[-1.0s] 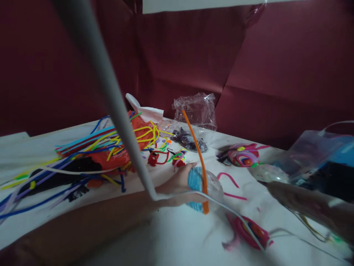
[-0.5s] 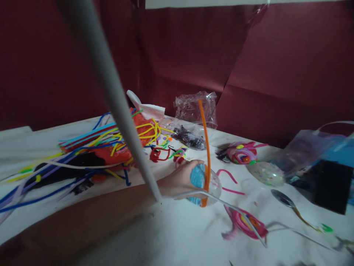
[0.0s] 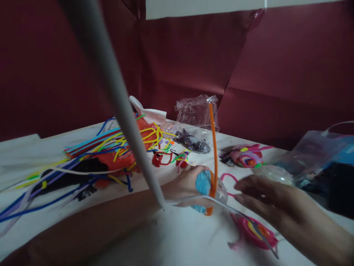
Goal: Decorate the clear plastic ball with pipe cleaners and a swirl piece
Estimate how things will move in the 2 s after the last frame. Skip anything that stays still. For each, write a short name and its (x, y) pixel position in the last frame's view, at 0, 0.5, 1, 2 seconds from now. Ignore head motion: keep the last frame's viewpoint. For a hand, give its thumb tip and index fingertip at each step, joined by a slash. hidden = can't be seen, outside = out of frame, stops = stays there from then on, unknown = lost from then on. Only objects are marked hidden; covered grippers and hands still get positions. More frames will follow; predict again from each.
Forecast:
orange pipe cleaner: (216, 159) (224, 158) (226, 154) (220, 164)
right hand: (238, 202)/(236, 200) (211, 182)/(216, 188) (207, 185)/(216, 187) (206, 190)/(218, 190)

